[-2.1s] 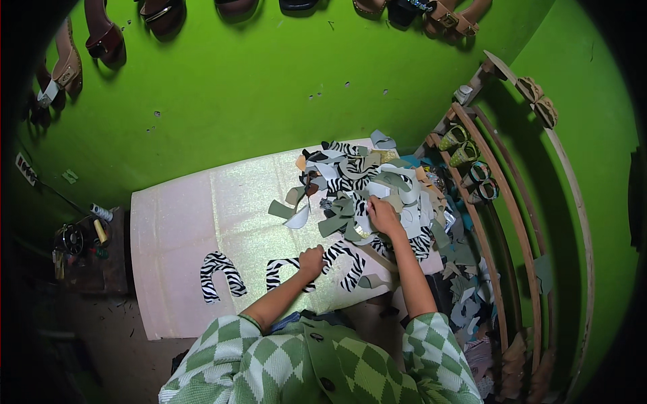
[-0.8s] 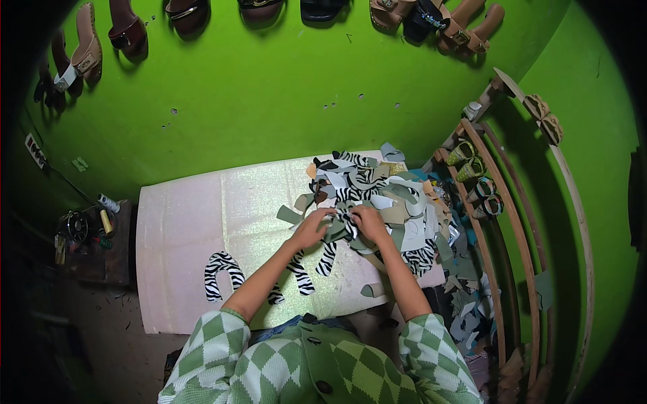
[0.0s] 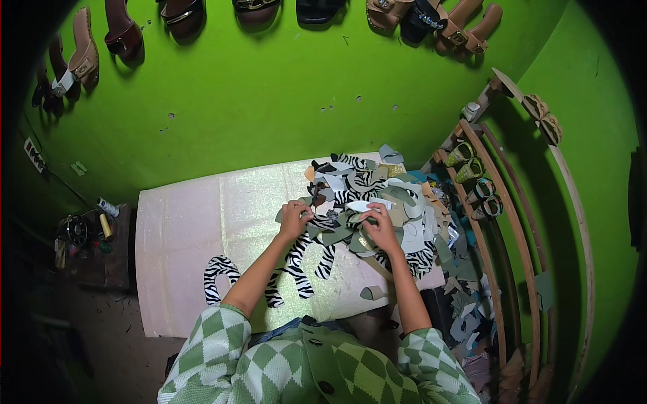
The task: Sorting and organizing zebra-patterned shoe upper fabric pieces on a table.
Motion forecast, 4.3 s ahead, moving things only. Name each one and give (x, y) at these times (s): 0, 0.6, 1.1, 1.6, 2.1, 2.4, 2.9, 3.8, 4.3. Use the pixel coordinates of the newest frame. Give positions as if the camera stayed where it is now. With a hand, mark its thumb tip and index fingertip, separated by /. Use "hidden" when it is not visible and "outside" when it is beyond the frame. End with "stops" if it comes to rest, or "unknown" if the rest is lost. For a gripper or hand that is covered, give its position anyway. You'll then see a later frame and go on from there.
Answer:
white fabric scrap: hidden hidden hidden (342, 212) (331, 203) (322, 196) hidden hidden hidden
left hand: (310, 217)/(307, 212) (324, 214)/(324, 211) (314, 203)/(313, 202) (342, 205)/(340, 203) (319, 193)/(318, 192) (327, 195)/(326, 186) (296, 235)/(298, 234) (269, 271)/(266, 266) (270, 277)/(265, 276)
right hand: (364, 222)/(363, 218) (354, 210)/(357, 204) (352, 217)/(360, 207) (351, 236)/(346, 229) (367, 230)/(359, 226) (371, 230)/(366, 223) (310, 242)/(303, 235) (294, 261)/(294, 259) (294, 273)/(294, 270)

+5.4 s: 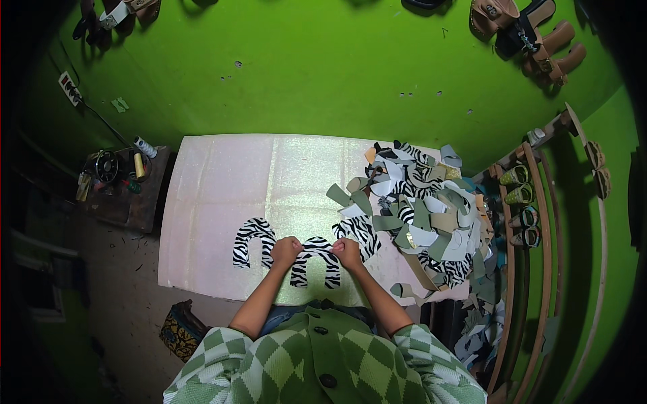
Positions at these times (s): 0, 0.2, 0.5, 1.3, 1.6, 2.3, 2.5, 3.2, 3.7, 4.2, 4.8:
zebra-patterned U-shaped shoe upper: (315, 256) (316, 256) (316, 255) (316, 252) (317, 253) (318, 254) (317, 254) (298, 249) (253, 239) (250, 236) (257, 237)
left hand: (303, 249)/(299, 248) (302, 249)/(298, 247) (302, 249)/(299, 248) (302, 268)/(311, 252) (302, 266)/(308, 252) (305, 266)/(304, 252) (303, 262)/(297, 252) (287, 243)/(287, 241) (243, 233)/(242, 231) (247, 239)/(243, 230) (261, 239)/(262, 230)
right hand: (330, 250)/(334, 247) (330, 250)/(334, 247) (330, 250)/(334, 247) (330, 261)/(319, 250) (335, 261)/(326, 252) (340, 262)/(335, 253) (336, 259)/(338, 252) (319, 247)/(321, 247) (274, 235)/(276, 230) (276, 237)/(276, 226) (332, 236)/(337, 224)

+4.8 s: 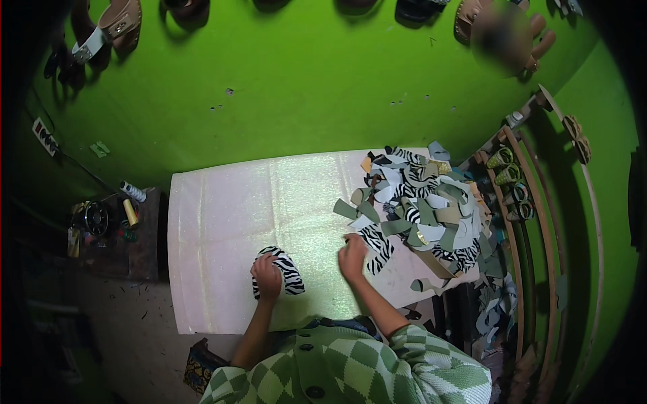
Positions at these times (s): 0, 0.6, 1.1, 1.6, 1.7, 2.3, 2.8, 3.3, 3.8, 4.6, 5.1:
zebra-patterned U-shaped shoe upper: (375, 243) (365, 242) (359, 249) (340, 253) (338, 255) (334, 254) (334, 255) (337, 254) (336, 253) (337, 255) (330, 257)
left hand: (276, 267)/(276, 258) (350, 247)/(345, 235) (337, 266)/(329, 264) (321, 266)/(311, 258) (323, 254)/(316, 249) (314, 252)/(311, 253) (312, 253)/(307, 255) (321, 261)/(322, 250) (327, 269)/(324, 254) (324, 270)/(318, 255) (317, 256)/(306, 250)
right hand: (344, 249)/(347, 237) (366, 248)/(372, 235) (362, 245)/(365, 241) (349, 246)/(349, 242) (347, 244)/(347, 240) (342, 245)/(347, 240) (341, 246)/(348, 241) (346, 255)/(340, 248) (346, 260)/(333, 251) (360, 259)/(350, 248) (341, 252)/(346, 247)

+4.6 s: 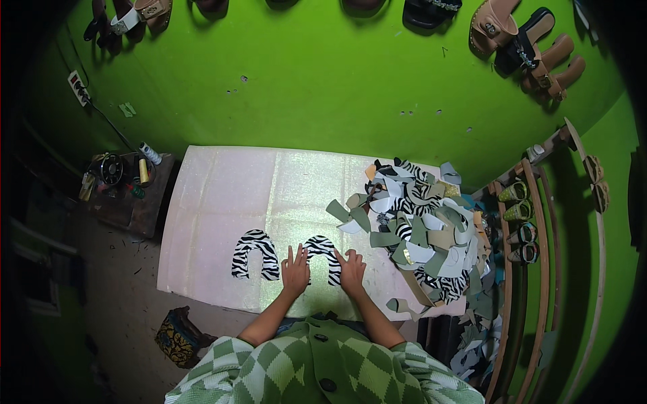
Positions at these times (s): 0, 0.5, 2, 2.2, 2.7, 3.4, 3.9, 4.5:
zebra-patterned U-shaped shoe upper: (321, 254) (316, 255) (259, 247) stops
left hand: (307, 266)/(305, 250) (305, 251)/(296, 242) (253, 254)/(249, 239) (255, 260)/(251, 243) (327, 248)/(328, 236) (408, 274)/(412, 265) (418, 277)/(419, 269) (426, 266)/(431, 258)
right hand: (345, 265)/(338, 251) (329, 253)/(336, 250) (277, 254)/(271, 241) (278, 256)/(271, 242) (384, 260)/(388, 247) (424, 285)/(439, 275) (435, 287)/(442, 279) (448, 285)/(448, 279)

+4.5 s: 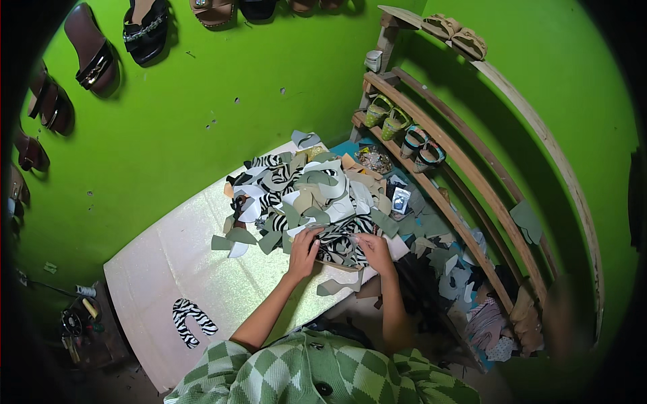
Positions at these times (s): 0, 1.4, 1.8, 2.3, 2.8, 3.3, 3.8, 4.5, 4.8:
zebra shoe upper bunch with green edge: (342, 242) (342, 260) (340, 262) (327, 262) (307, 273) (259, 280) (236, 292) stops
left hand: (318, 242)/(320, 230) (327, 257)/(320, 246) (325, 256)/(320, 243) (314, 257)/(307, 241) (288, 256)/(288, 244) (238, 260)/(242, 253) (232, 287)/(231, 280) (221, 292)/(222, 290) (226, 292)/(227, 288)
right hand: (358, 241)/(355, 236) (361, 247)/(374, 235) (360, 249)/(368, 240) (345, 252)/(345, 243) (320, 256)/(318, 244) (271, 269)/(266, 259) (254, 277)/(248, 266) (263, 285)/(255, 269) (280, 264)/(275, 253)

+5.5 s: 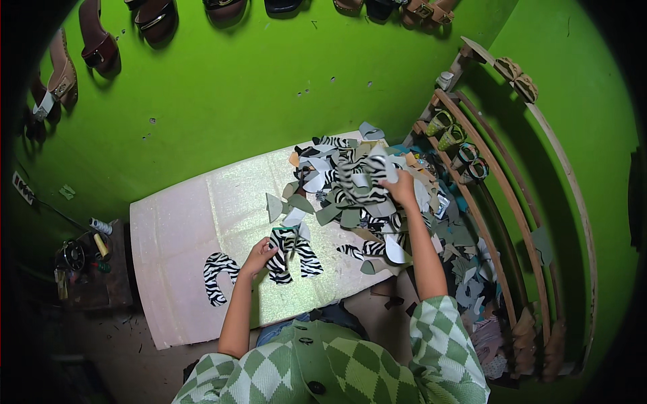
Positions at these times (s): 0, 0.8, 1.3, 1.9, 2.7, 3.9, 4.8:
left hand: (279, 247)/(279, 240) (283, 272)/(274, 263) (278, 270)/(267, 262) (277, 274)/(267, 264) (273, 265)/(266, 262) (273, 258)/(267, 252) (276, 263)/(272, 252)
right hand: (382, 184)/(389, 177) (328, 254)/(326, 244) (305, 262)/(310, 251) (292, 245)/(289, 235) (285, 248)/(284, 251) (291, 246)/(287, 238) (289, 245)/(287, 237)

